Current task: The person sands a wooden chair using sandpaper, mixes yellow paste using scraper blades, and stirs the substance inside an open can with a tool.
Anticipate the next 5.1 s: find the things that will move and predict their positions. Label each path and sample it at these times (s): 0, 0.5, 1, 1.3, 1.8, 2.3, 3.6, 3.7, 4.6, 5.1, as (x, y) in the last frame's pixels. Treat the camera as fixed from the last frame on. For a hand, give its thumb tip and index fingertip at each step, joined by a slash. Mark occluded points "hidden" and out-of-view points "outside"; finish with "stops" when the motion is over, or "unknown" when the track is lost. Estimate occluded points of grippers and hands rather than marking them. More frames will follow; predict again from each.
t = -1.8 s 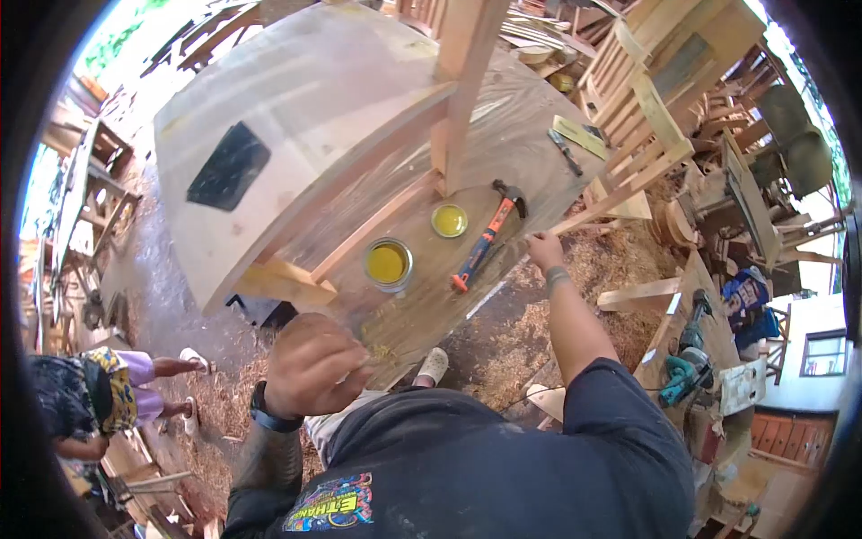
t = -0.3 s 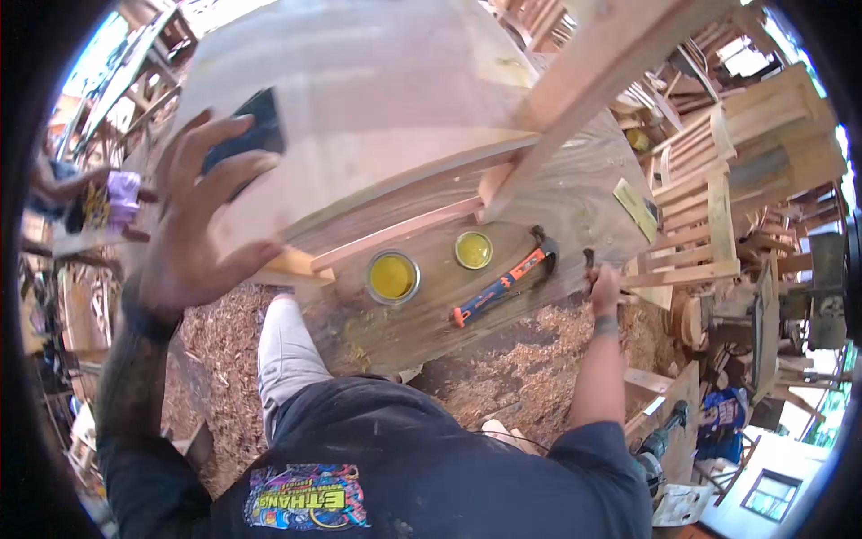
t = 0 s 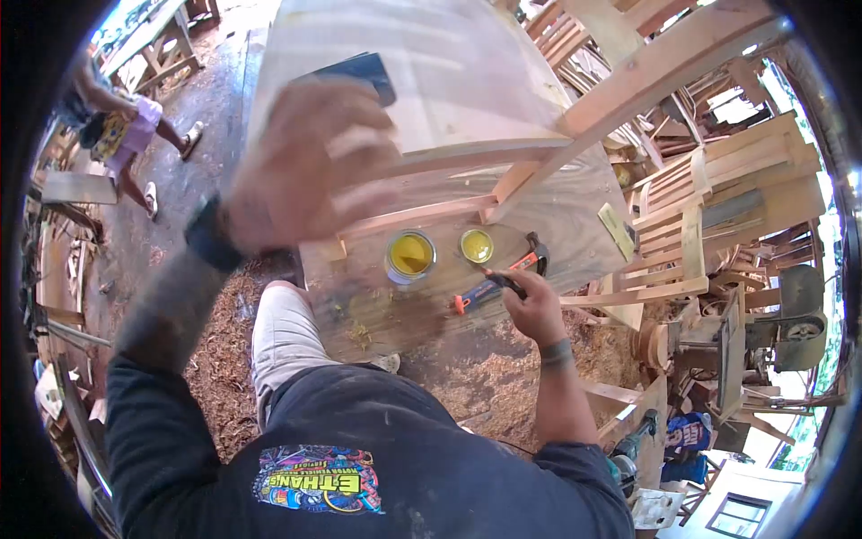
black-handled putty knife: (500, 279) (398, 258) (388, 248) (396, 247) (397, 253) (393, 249) (401, 245) (397, 247) (402, 249) (403, 255)
left hand: (371, 192)/(383, 153) (397, 286)/(385, 238) (408, 283)/(391, 235) stops
right hand: (509, 290)/(504, 276) (428, 256)/(434, 256) (412, 240)/(420, 233) (420, 238)/(432, 224) (416, 250)/(425, 240) (420, 233)/(429, 224) (416, 236)/(424, 224) (416, 232)/(425, 219) (421, 238)/(429, 226) (420, 234)/(432, 226)

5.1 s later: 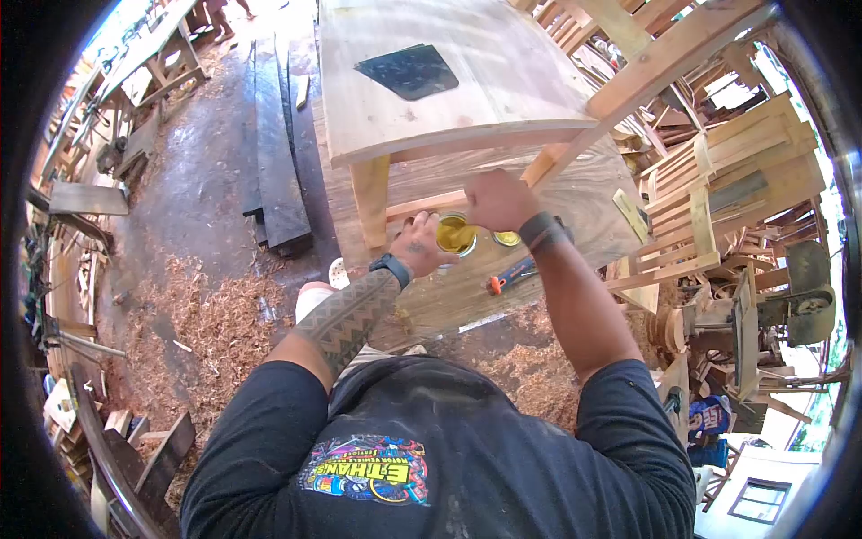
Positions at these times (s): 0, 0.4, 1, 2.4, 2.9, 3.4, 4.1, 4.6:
black-handled putty knife: (465, 222) (450, 214) (450, 224) (472, 207) (472, 218) (460, 225) (488, 230) (491, 229)
left hand: (455, 261)/(435, 215) (454, 262)/(435, 216) (455, 261)/(436, 217) (455, 263)/(434, 215) (458, 262)/(435, 214) (457, 263)/(433, 214) (348, 311)/(340, 287) (342, 314)/(335, 298)
right hand: (471, 209)/(481, 202) (457, 199)/(459, 190) (451, 228)/(459, 220) (469, 212)/(477, 207) (474, 227)/(480, 218) (459, 228)/(467, 222) (494, 236)/(500, 229) (499, 238)/(508, 230)

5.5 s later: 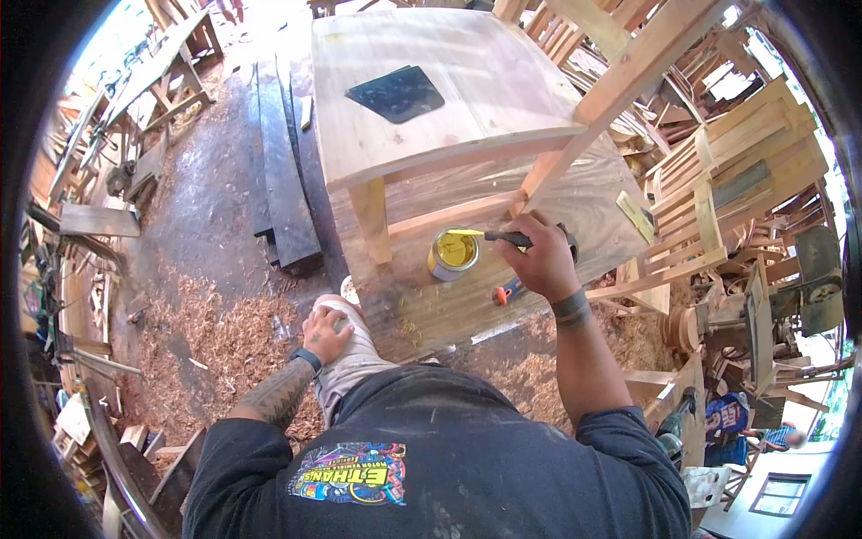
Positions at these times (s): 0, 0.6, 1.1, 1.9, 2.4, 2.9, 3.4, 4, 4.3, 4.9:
black-handled putty knife: (494, 236) (495, 251) (496, 248) (489, 271) (498, 257) (496, 261) (460, 220) (457, 243) (465, 225) (463, 238)
left hand: (351, 331)/(343, 317) (352, 329)/(344, 316) (389, 370)/(393, 362) (385, 416)/(397, 412) (414, 379)/(412, 355) (381, 147)/(355, 157) (435, 324)/(426, 307) (406, 341)/(401, 334) (408, 333)/(403, 327) (416, 339)/(410, 329)
right hand: (505, 244)/(513, 234) (505, 252)/(511, 241) (504, 251)/(514, 242) (502, 284)/(505, 274) (505, 267)/(509, 256) (507, 268)/(510, 258) (461, 224)/(471, 219) (459, 246)/(467, 239) (466, 228)/(478, 223) (465, 243)/(472, 238)

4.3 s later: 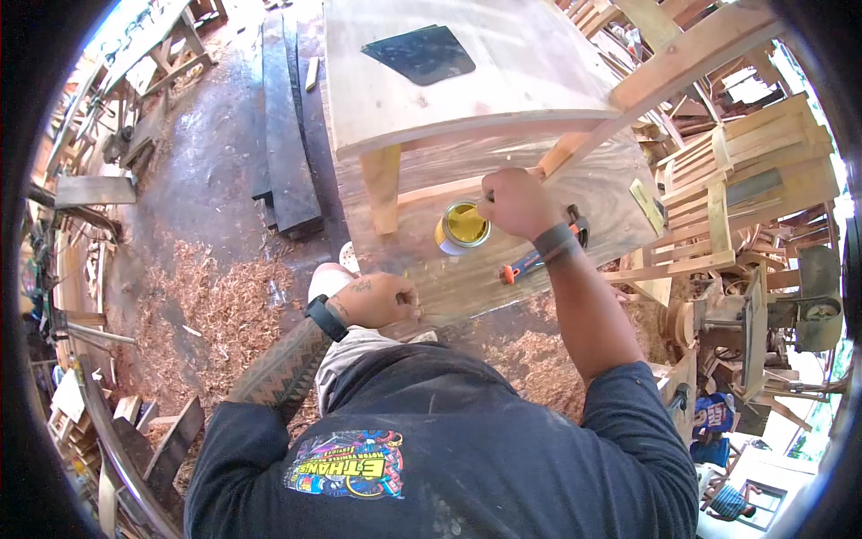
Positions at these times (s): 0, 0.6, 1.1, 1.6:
black-handled putty knife: (482, 201) (478, 214) (510, 208) (510, 234)
left hand: (414, 312)/(408, 306) (423, 321)/(416, 308) (372, 138)/(362, 143) (454, 85)/(421, 32)
right hand: (484, 205)/(496, 200) (480, 219)/(487, 215) (520, 210)/(527, 206) (520, 236)/(526, 234)

